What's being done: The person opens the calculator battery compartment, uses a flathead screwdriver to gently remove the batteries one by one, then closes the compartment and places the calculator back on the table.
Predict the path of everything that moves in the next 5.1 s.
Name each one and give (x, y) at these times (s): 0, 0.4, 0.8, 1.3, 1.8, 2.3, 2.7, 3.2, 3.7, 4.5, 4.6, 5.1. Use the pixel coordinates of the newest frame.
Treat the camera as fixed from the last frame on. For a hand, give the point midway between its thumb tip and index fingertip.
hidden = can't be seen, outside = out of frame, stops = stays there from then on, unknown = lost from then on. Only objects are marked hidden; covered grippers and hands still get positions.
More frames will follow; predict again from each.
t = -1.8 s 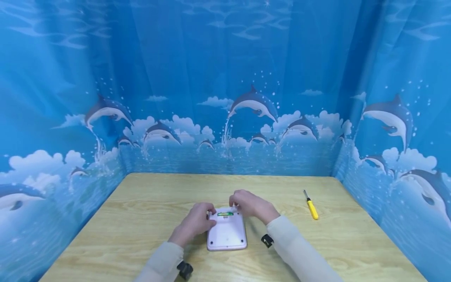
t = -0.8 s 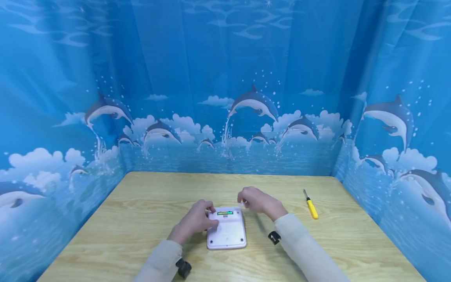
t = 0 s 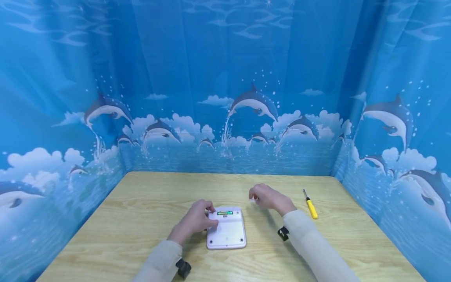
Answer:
small white battery cover: (254, 201) (259, 200) (263, 201) (265, 201) (267, 200) (267, 199) (268, 197) (268, 196) (268, 195) stops
right hand: (252, 201) (258, 201) (262, 202) (263, 202) (264, 202) (265, 200) (266, 199) (266, 197) (265, 196) stops

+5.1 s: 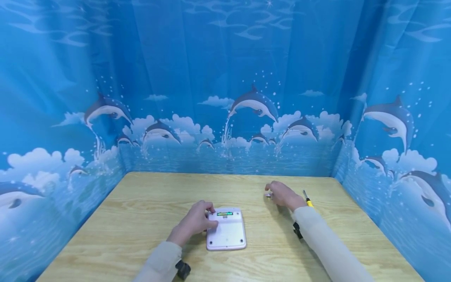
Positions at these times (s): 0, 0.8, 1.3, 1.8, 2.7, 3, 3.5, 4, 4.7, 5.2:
yellow-handled screwdriver: (310, 204) (310, 204) (310, 204) (311, 207) (310, 206) (310, 206) (309, 203) (299, 199) (283, 200) (275, 199)
right hand: (267, 194) (293, 196) (306, 199) (310, 202) (309, 204) (308, 203) (304, 202) (296, 201) (280, 204) (272, 204)

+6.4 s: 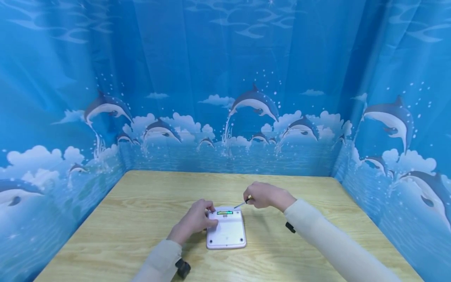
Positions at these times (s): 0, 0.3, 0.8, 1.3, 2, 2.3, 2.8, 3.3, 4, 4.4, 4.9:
yellow-handled screwdriver: (249, 199) (247, 201) (245, 200) (242, 202) (235, 206) (234, 207) (239, 201) (247, 202) (237, 204) stops
right hand: (247, 204) (246, 206) (248, 204) (246, 203) (239, 203) (235, 200) (241, 197) (243, 206) (240, 202) stops

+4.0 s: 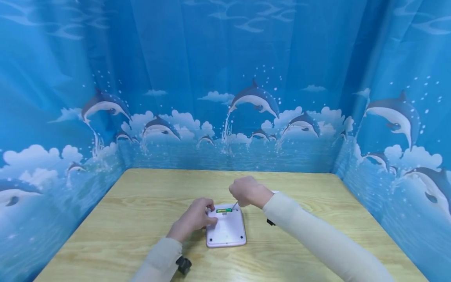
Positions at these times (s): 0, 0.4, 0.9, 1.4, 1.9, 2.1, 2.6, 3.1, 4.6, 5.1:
yellow-handled screwdriver: (237, 202) (235, 205) (237, 203) (243, 200) (248, 200) (248, 202) stops
right hand: (241, 200) (238, 200) (240, 200) (247, 202) (246, 205) (245, 207) stops

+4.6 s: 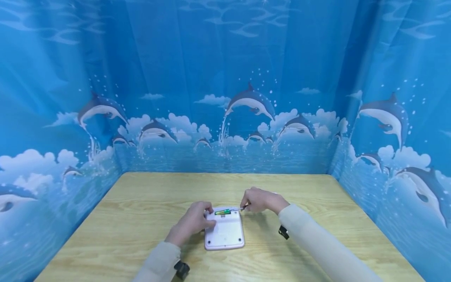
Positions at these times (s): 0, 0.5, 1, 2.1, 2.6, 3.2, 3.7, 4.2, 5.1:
yellow-handled screwdriver: (247, 205) (247, 206) (247, 205) (248, 205) (249, 205) (259, 202) (281, 203) (299, 203) (318, 204)
right hand: (242, 210) (243, 211) (243, 211) (242, 211) (244, 210) (255, 206) (272, 204) (292, 202) (314, 201)

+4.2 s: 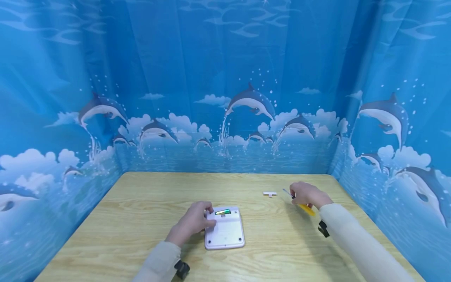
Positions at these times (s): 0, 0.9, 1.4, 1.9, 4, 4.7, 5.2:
yellow-handled screwdriver: (300, 203) (318, 204) (322, 208) stops
right hand: (292, 202) (314, 201) (319, 203) (320, 202) (318, 205) (316, 200) (299, 194)

